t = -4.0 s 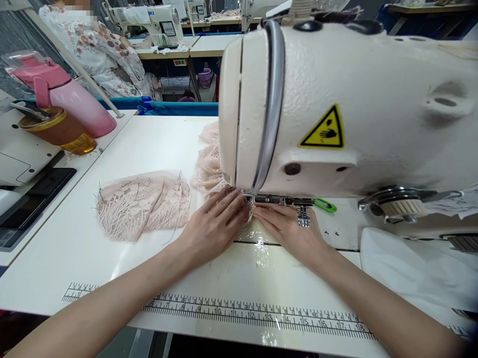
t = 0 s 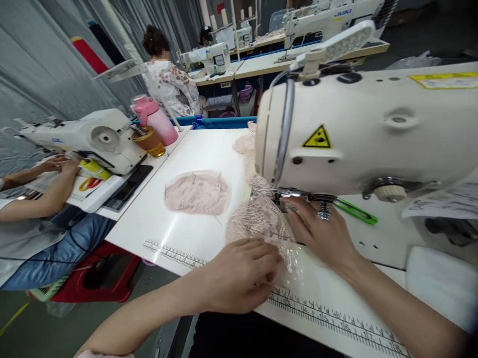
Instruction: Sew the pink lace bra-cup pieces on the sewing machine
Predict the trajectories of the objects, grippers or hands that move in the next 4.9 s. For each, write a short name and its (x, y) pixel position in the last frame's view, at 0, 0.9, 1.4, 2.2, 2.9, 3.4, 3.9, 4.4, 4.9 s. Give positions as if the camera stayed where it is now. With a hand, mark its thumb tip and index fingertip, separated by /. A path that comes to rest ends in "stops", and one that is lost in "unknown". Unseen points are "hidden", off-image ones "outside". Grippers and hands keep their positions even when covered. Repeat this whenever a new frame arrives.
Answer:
pink lace bra-cup piece: (260, 234) (262, 232) (258, 221) (258, 221) (262, 216) (265, 206) (263, 205) (258, 207) (257, 205)
left hand: (275, 287)/(276, 285) (270, 229)/(283, 210) (269, 222)/(278, 206) (270, 221)/(277, 205) (247, 256)/(248, 234) (258, 215)/(259, 218) (266, 213)/(272, 215) (261, 219)/(278, 210) (249, 218)/(275, 208)
right hand: (293, 211)/(285, 198) (303, 214)/(285, 214) (302, 217)/(285, 214) (300, 217)/(284, 213) (299, 217)/(282, 215) (288, 220)/(279, 224) unknown

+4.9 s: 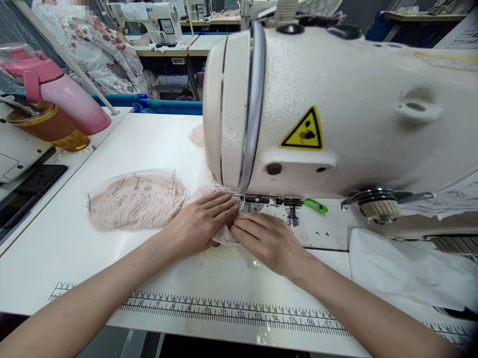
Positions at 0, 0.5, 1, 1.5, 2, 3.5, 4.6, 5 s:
pink lace bra-cup piece: (219, 211) (220, 209) (218, 207) (218, 206) (219, 202) (217, 193) stops
left hand: (211, 226)/(240, 209) (221, 227)/(237, 206) (234, 230)/(239, 204) (236, 229)/(239, 205) (232, 228)/(243, 212) (232, 225)/(237, 208) (227, 219)/(234, 213) (220, 220)/(227, 208)
right hand: (245, 227)/(234, 230) (247, 225)/(235, 228) (250, 222)/(243, 222) (259, 214)/(250, 213) (259, 214)/(248, 213) (251, 219)/(244, 217) unknown

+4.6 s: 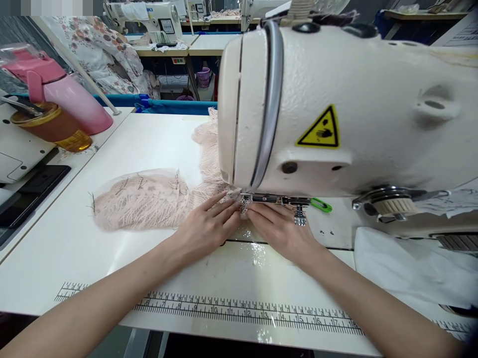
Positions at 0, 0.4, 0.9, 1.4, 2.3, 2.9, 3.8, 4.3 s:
pink lace bra-cup piece: (222, 191) (220, 190) (224, 200) (223, 198) (222, 197) (222, 193) (219, 193) (215, 188)
left hand: (232, 219)/(238, 213) (225, 220)/(232, 208) (228, 224)/(227, 233) (233, 239)/(245, 207) (233, 233)/(244, 205) (241, 233)/(245, 206) (234, 222)/(240, 218) (232, 216)/(237, 210)

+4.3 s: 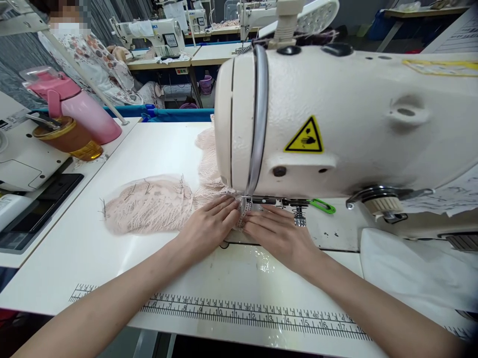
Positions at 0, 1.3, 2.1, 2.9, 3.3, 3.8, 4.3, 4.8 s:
pink lace bra-cup piece: (218, 192) (216, 185) (215, 181) (215, 179) (214, 180) (215, 187) stops
left hand: (235, 219)/(239, 213) (238, 223)/(246, 206) (237, 222)/(248, 207) (237, 220)/(244, 203) (236, 220)/(244, 202) (197, 204)/(192, 205) (158, 208)/(157, 217) (141, 207)/(134, 215)
right hand: (257, 225)/(247, 229) (261, 216)/(246, 207) (255, 222)/(250, 213) (252, 220)/(249, 205) (256, 215)/(253, 206) (258, 214)/(260, 209) (262, 215)/(256, 207) (262, 215)/(255, 208)

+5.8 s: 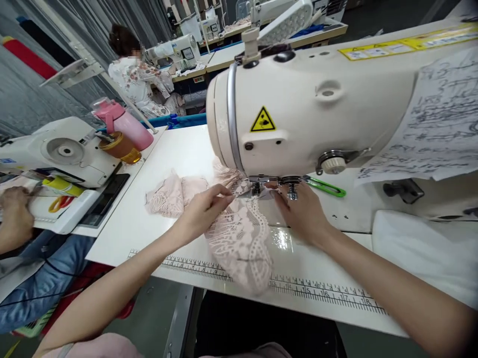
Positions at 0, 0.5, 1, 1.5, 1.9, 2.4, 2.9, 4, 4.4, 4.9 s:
pink lace bra-cup piece: (239, 239) (245, 237) (243, 236) (243, 232) (243, 231) (242, 229) (241, 214) (238, 204) stops
left hand: (225, 195)/(225, 198) (253, 226)/(261, 206) (248, 220)/(259, 197) (248, 216)/(258, 194) (247, 215)/(258, 194) (247, 214)/(258, 193) (250, 253)/(243, 240) (248, 219)/(244, 229) (240, 218)/(249, 216) (237, 218)/(249, 216)
right hand: (278, 191)/(267, 188) (278, 199)/(263, 201) (282, 203)/(262, 194) (280, 200)/(263, 189) (283, 204)/(262, 192) (282, 203)/(262, 191) (271, 214)/(264, 222) (262, 217)/(258, 224) (263, 216)/(254, 220) (265, 213)/(255, 220)

